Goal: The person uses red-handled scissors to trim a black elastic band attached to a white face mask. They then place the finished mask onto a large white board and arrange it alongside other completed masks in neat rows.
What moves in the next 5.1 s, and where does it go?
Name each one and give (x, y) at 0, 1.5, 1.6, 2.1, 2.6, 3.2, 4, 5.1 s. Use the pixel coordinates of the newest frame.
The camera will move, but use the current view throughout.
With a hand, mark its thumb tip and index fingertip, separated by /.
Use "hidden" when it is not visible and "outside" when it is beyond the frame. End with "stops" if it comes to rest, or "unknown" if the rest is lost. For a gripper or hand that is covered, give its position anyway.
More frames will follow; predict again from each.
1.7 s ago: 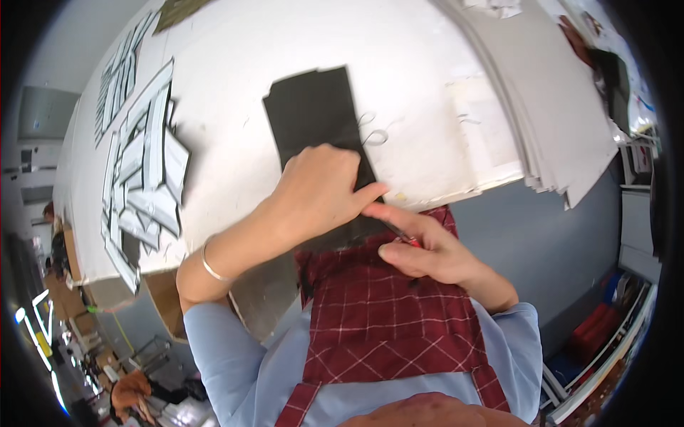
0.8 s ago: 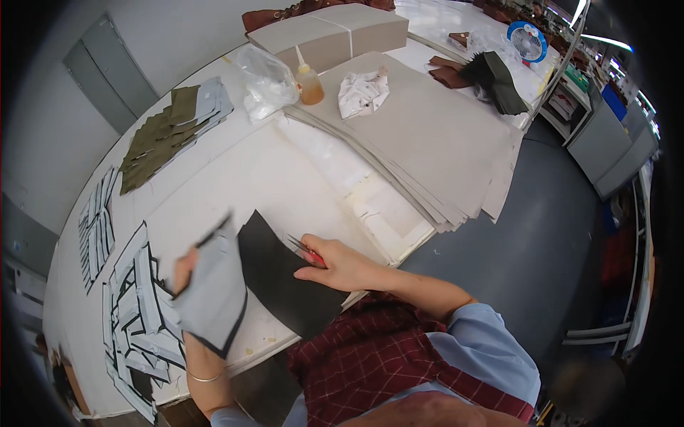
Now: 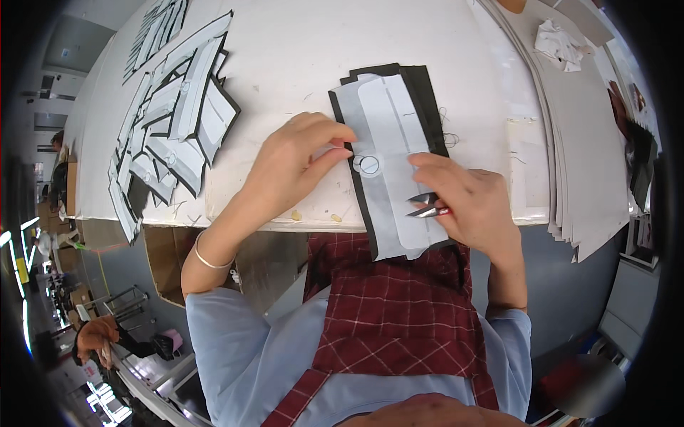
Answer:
red-handled thread snips: (436, 206) (394, 220) (399, 218) (393, 154) (389, 145) (394, 125) (390, 132) (430, 105)
left hand: (342, 149)/(344, 141) (351, 159)/(350, 146) (357, 173)/(354, 140) (366, 187)/(356, 130) (367, 187)/(358, 128) (297, 159)/(293, 145) (347, 149)/(343, 141) (156, 202)/(145, 174)
right hand: (427, 206)/(425, 179) (401, 210)/(405, 200) (399, 215)/(406, 197) (389, 164)/(409, 155) (376, 157)/(404, 152) (382, 138)/(407, 141) (380, 149)/(401, 135) (423, 118)/(442, 121)

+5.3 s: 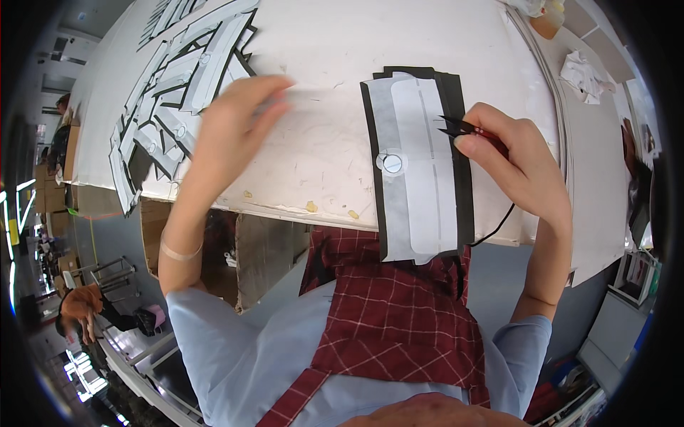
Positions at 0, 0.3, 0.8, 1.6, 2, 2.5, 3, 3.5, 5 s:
red-handled thread snips: (470, 129) (538, 159) (524, 177) (508, 180) (488, 184) (479, 172) (471, 173) (460, 272) (535, 253)
black fabric panel with white backing: (418, 165) (417, 169) (238, 59) (249, 66) stops
left hand: (281, 107)/(283, 85) (373, 93)/(365, 81) (173, 29)/(168, 24) (447, 162)/(443, 151) (451, 143)/(444, 147) (459, 151)/(451, 152) (462, 134)/(455, 138) (204, 191)/(197, 183) (392, 209)/(384, 237)
right hand: (459, 142)/(478, 146) (535, 163)/(525, 174) (526, 178)/(513, 189) (503, 185)/(499, 190) (476, 190)/(491, 179) (467, 179)/(484, 175) (467, 180)/(484, 179) (449, 272)/(456, 259) (524, 238)/(500, 259)

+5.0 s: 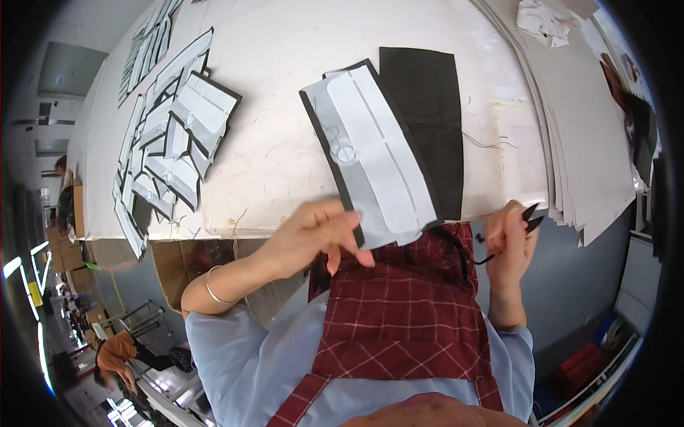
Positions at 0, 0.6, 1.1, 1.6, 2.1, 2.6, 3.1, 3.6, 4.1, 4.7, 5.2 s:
red-handled thread snips: (528, 221) (385, 219) (382, 220) (384, 227) (408, 186) (376, 152) (378, 152) (373, 151) (368, 137) (384, 140) (383, 140)
black fabric panel with white backing: (371, 153) (368, 158) (368, 158) (368, 158) (368, 161) (372, 162) (372, 161) (370, 162) (371, 167) (376, 166) (376, 166)
left hand: (357, 209)/(358, 238) (336, 164)/(336, 155) (319, 155)/(317, 149) (335, 162)/(335, 154) (347, 186)/(338, 147) (352, 188)/(339, 137) (353, 190)/(340, 137) (352, 188)/(339, 136) (353, 187)/(343, 139) (282, 162)/(277, 153) (327, 171)/(325, 156)
right hand: (512, 207)/(491, 235) (393, 209)/(369, 181) (392, 207)/(368, 181) (392, 207)/(376, 187) (400, 200)/(387, 168) (368, 164)/(382, 150) (370, 167)/(382, 150) (365, 165)/(381, 152) (349, 152)/(370, 149) (374, 180)/(383, 134) (375, 179)/(383, 135)

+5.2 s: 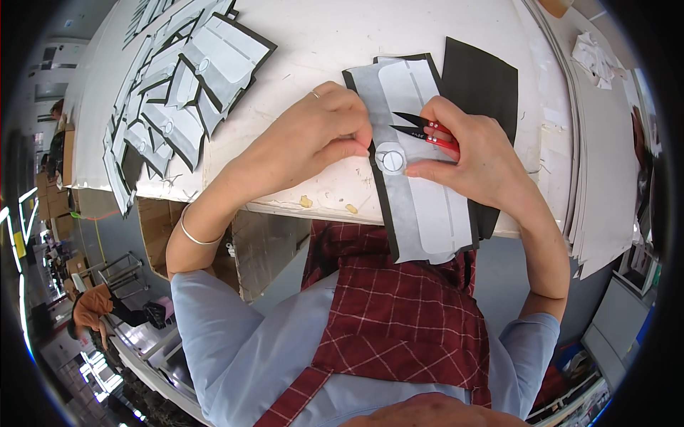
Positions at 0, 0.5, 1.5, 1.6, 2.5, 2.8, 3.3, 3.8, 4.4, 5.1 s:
red-handled thread snips: (429, 131) (421, 133) (453, 146) (476, 155) (492, 195) (463, 206) (546, 210) (504, 157) (513, 241) (535, 215)
black fabric panel with white backing: (417, 159) (417, 159) (417, 159) (417, 159) (380, 121) (236, 9) stops
black fabric panel with white backing: (482, 110) (482, 110) (482, 110) (482, 110) (474, 127) (456, 136) (449, 139) (445, 147) (445, 147) (463, 102)
left hand: (359, 151)/(361, 135) (366, 139)/(359, 133) (328, 155)/(322, 148) (243, 241)/(246, 226) (306, 52)/(298, 47) outside (488, 150)/(491, 142) (485, 130)/(479, 129) (490, 109)/(477, 115) (177, 184)/(170, 177)
right hand: (411, 172)/(429, 126) (411, 151)/(437, 138) (430, 172)/(466, 151) (454, 178)/(488, 158) (460, 210)/(488, 188) (438, 223)/(462, 197) (518, 213)/(532, 200) (496, 165)/(512, 165) (487, 253)/(505, 232) (486, 226)/(492, 210)

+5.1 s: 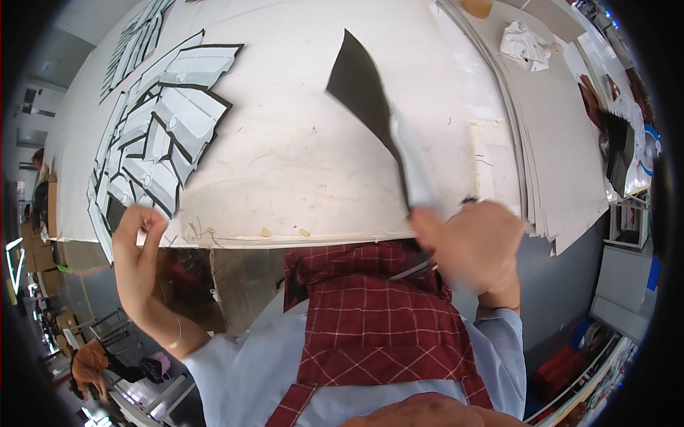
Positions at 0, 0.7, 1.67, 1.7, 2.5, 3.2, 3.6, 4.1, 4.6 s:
red-handled thread snips: (470, 203) (372, 212) (365, 228) (365, 228) (364, 228) (364, 228) (378, 215) (365, 166) (369, 165)
black fabric panel with white backing: (387, 123) (354, 177) stops
left hand: (160, 225)/(154, 220) (330, 161)/(333, 147) (318, 169)/(318, 159) (320, 169)/(321, 159) (323, 175)/(318, 170) (327, 172)/(323, 168) (332, 185)/(324, 152) (338, 199)/(327, 144) (340, 202)/(327, 145)
right hand: (427, 225)/(423, 208) (377, 208)/(354, 179) (379, 216)/(352, 198) (378, 216)/(352, 198) (376, 218)/(351, 198) (373, 218)/(352, 198) (373, 217)/(353, 188) (353, 176)/(371, 161) (357, 178)/(372, 162)

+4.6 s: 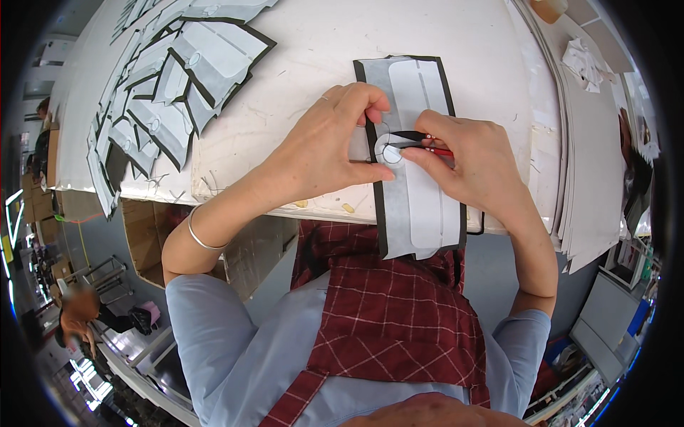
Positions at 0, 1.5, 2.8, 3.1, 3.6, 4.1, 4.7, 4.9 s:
red-handled thread snips: (425, 142) (415, 131) (452, 133) (449, 134) (448, 134) (449, 133) (444, 133) (436, 124)
black fabric panel with white backing: (414, 155) (412, 154) (435, 160) stops
left hand: (384, 176)/(381, 110) (385, 177)/(384, 111) (342, 49)/(331, 44) (394, 147)/(382, 134) (377, 170)/(389, 138) (372, 150)/(379, 140) (387, 135)/(384, 127) (385, 136)/(384, 126)
right hand: (410, 154)/(429, 139) (394, 146)/(407, 137) (432, 170)/(451, 130) (430, 170)/(450, 131) (429, 170)/(450, 131) (429, 170)/(452, 132) (429, 153)/(449, 136) (418, 137)/(446, 129)

